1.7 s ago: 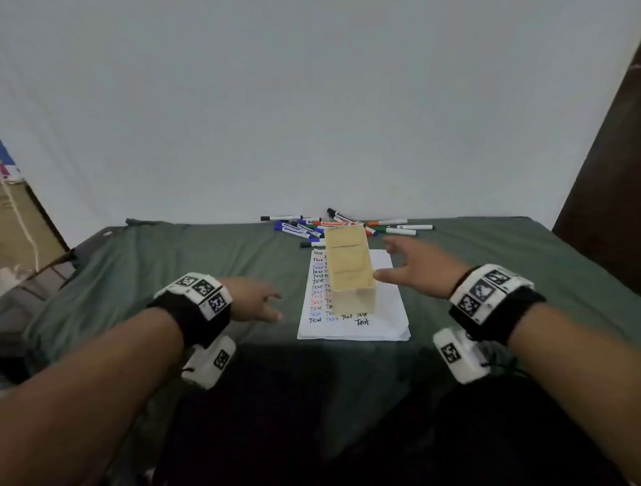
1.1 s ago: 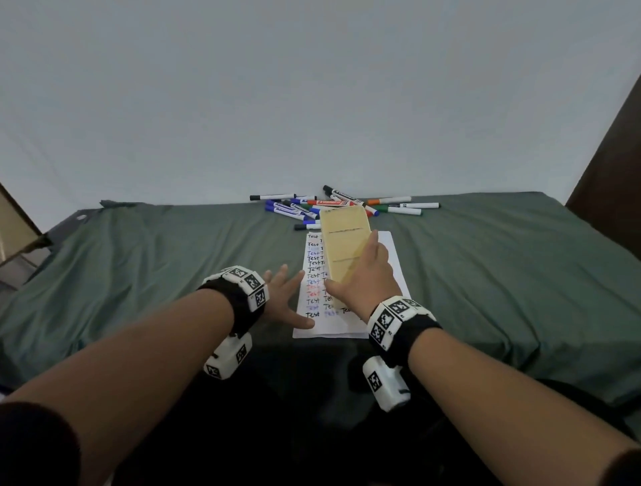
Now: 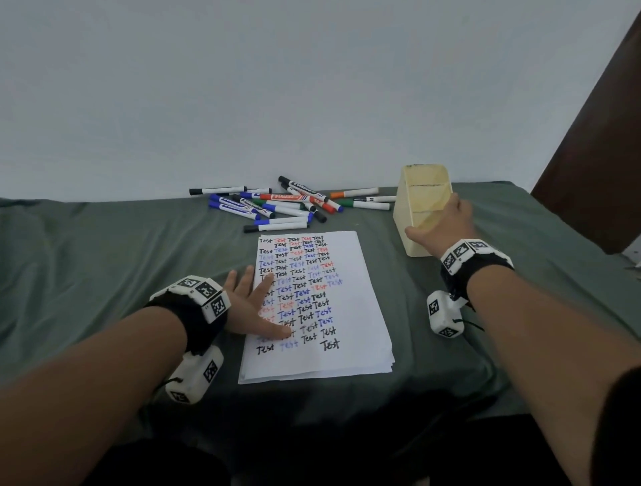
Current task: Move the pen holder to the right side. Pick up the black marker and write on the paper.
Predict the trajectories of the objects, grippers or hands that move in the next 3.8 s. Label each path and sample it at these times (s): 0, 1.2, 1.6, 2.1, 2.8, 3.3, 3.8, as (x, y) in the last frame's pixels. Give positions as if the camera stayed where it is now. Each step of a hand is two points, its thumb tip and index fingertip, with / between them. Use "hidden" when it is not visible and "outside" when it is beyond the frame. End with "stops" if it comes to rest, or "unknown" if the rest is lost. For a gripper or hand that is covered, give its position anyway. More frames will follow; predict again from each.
black marker: (275, 227) (275, 227) (275, 227) (286, 225) (319, 248) (316, 246) (313, 241)
black marker cap: (250, 228) hidden hidden hidden hidden (222, 240) (210, 251)
left hand: (293, 332)/(270, 276) (293, 256)/(262, 252) (276, 236)/(260, 229) (261, 230)/(263, 228) (303, 253)/(294, 256) (222, 247)/(219, 236) (211, 256)/(216, 240)
right hand: (408, 231)/(457, 196) (319, 289)/(326, 249) (318, 289)/(325, 250) (318, 277)/(325, 244) (328, 252)/(328, 254) (326, 250)/(327, 249) (326, 245)/(328, 244)

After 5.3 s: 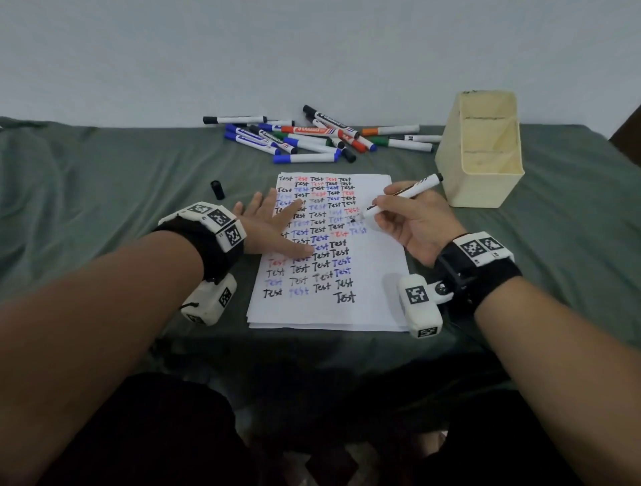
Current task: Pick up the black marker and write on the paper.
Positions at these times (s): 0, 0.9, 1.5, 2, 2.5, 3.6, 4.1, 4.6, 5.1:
black marker: (403, 196) (396, 204) (398, 205) (401, 205) (402, 205) (406, 199) (400, 197) (387, 192) (393, 191)
black marker cap: (217, 189) (217, 189) (217, 189) (217, 189) (217, 189) (217, 189) (262, 186) (313, 182) (339, 177)
left hand: (315, 253)/(298, 202) (314, 256)/(298, 202) (315, 257)/(298, 202) (317, 255)/(299, 202) (317, 256)/(299, 202) (314, 253)/(299, 202) (222, 187)/(235, 178) (301, 183)/(305, 177) (327, 180)/(327, 177)
right hand: (377, 201)/(387, 194) (368, 212)/(377, 210) (369, 215)/(380, 211) (375, 213)/(383, 209) (374, 214)/(384, 209) (380, 202)/(388, 202) (382, 197)/(384, 195) (384, 193)/(377, 183) (389, 191)/(381, 183)

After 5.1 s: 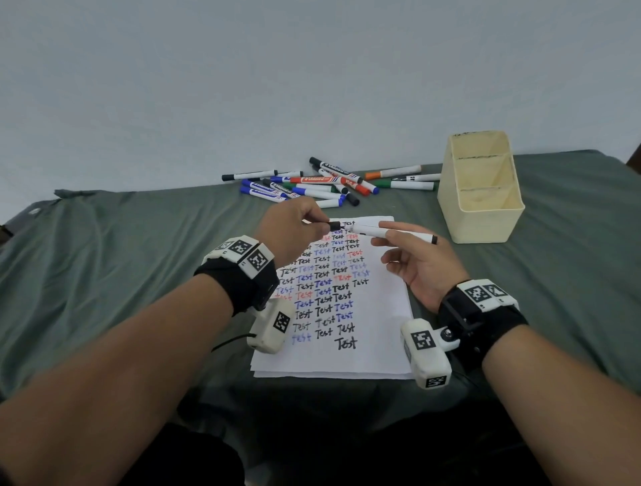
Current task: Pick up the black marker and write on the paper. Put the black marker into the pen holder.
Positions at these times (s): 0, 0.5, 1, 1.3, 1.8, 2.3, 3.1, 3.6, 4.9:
black marker: (392, 233) (391, 235) (385, 241) (378, 245) (396, 219) (486, 93) (454, 136) stops
black marker cap: (335, 226) (347, 232) (342, 244) (338, 248) (358, 219) (452, 132) hidden hidden hidden
green marker: (406, 184) (406, 184) (406, 184) (406, 184) (406, 184) (406, 184) (406, 184) (406, 184) (405, 169)
left hand: (327, 227)/(326, 225) (337, 231)/(342, 229) (333, 239)/(341, 243) (334, 260)/(321, 226) (320, 270)/(300, 228) (320, 270)/(301, 229) (320, 269)/(300, 230) (355, 188)/(347, 178) (388, 173)/(382, 172)
right hand: (387, 234)/(379, 227) (385, 235)/(377, 229) (377, 238)/(370, 236) (375, 245)/(370, 240) (388, 221)/(392, 201) (487, 84)/(514, 32) (378, 256)/(394, 218) stops

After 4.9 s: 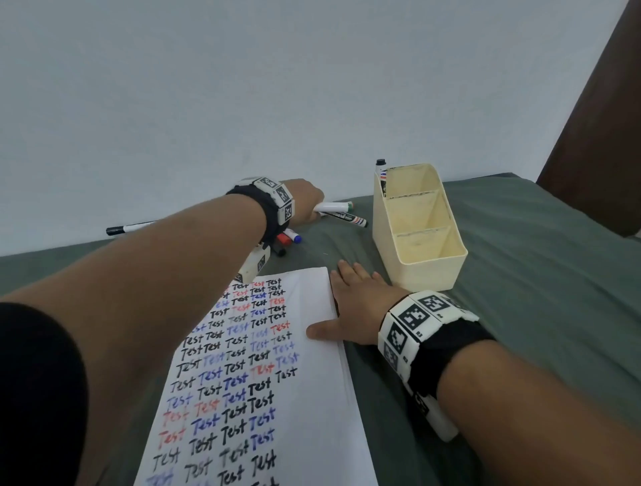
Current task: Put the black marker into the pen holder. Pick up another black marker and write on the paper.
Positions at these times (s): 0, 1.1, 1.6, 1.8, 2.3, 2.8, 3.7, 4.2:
black marker: (346, 217) (230, 208) (157, 220) (43, 202) (116, 224) (232, 303) (336, 330) (320, 359)
black marker cap: hidden hidden hidden hidden hidden (79, 365) (85, 371) (89, 375)
green marker: (334, 207) hidden hidden (216, 218) stops
left hand: (316, 212)/(309, 211) (200, 215)/(198, 218) (114, 217)/(140, 199) (44, 192)/(75, 193) (14, 265)/(21, 222) (100, 361)/(117, 336) (236, 430)/(232, 328) (240, 436)/(233, 331)
right hand: (308, 329)/(332, 267) (306, 322)/(330, 262) (198, 241)/(189, 152) (123, 214)/(122, 204) (172, 243)/(155, 203) (230, 312)/(237, 269) (309, 329)/(320, 316) (294, 355)/(300, 353)

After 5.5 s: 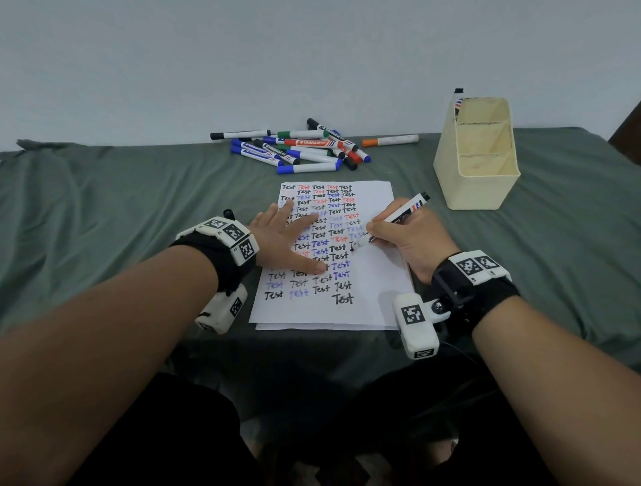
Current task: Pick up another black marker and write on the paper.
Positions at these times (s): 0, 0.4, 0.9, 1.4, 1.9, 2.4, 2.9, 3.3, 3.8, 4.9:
black marker: (394, 218) (395, 219) (398, 217) (399, 218) (402, 218) (403, 218) (410, 214) (406, 211) (393, 208) (397, 203)
black marker cap: (228, 214) (228, 214) (228, 214) (228, 214) (228, 214) (228, 214) (228, 214) (254, 207) (288, 197) (356, 191)
left hand: (327, 269)/(316, 215) (327, 269)/(315, 215) (327, 269)/(315, 215) (327, 270)/(315, 216) (327, 269)/(315, 215) (327, 270)/(315, 216) (324, 271)/(315, 216) (282, 216)/(271, 194) (281, 190)/(279, 196) (344, 180)/(344, 188)
right hand: (367, 227)/(374, 227) (367, 228)/(374, 228) (370, 228)/(377, 226) (372, 229)/(379, 226) (376, 227)/(385, 224) (378, 228)/(389, 224) (382, 219)/(392, 219) (380, 209)/(389, 211) (387, 210)/(391, 203) (391, 204)/(400, 203)

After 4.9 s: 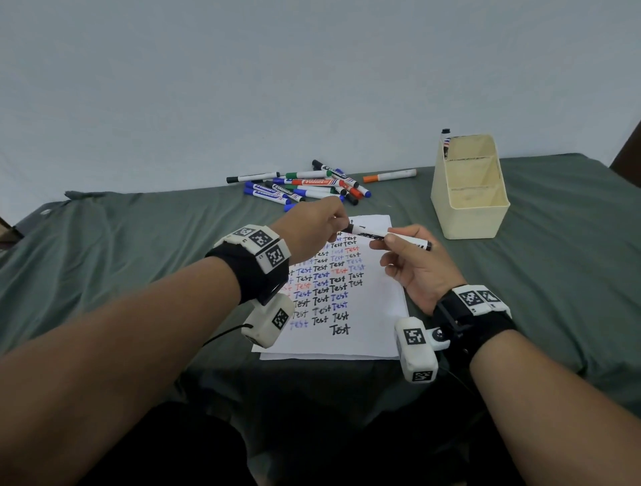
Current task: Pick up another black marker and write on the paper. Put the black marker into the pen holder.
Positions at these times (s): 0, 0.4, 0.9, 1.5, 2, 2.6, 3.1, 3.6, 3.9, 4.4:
black marker: (389, 236) (384, 239) (403, 193) (459, 131) (448, 148) stops
black marker cap: (348, 228) (344, 242) (368, 216) hidden hidden hidden hidden hidden hidden hidden
blue marker: (289, 207) (289, 207) (289, 207) (289, 207) (289, 207) (289, 207) (321, 210) (365, 201) (374, 213) (368, 215)
blue marker cap: (288, 207) (288, 207) (288, 207) (288, 207) (288, 207) (288, 207) hidden hidden hidden (268, 225)
left hand: (339, 217)/(340, 224) (328, 289)/(308, 242) (325, 286)/(307, 241) (326, 288)/(307, 242) (325, 289)/(309, 242) (324, 235)/(294, 237) (300, 211)/(300, 205) (339, 207)/(351, 205) (362, 218)/(366, 215) (268, 231)/(270, 221)
right hand: (383, 238)/(391, 237) (385, 241)/(390, 233) (407, 187)/(430, 153) (470, 120)/(462, 97) (393, 199)/(397, 161) (371, 253)/(378, 222) (371, 246)/(376, 223) (374, 223)/(372, 184) (378, 225)/(382, 227) (379, 224)/(381, 224)

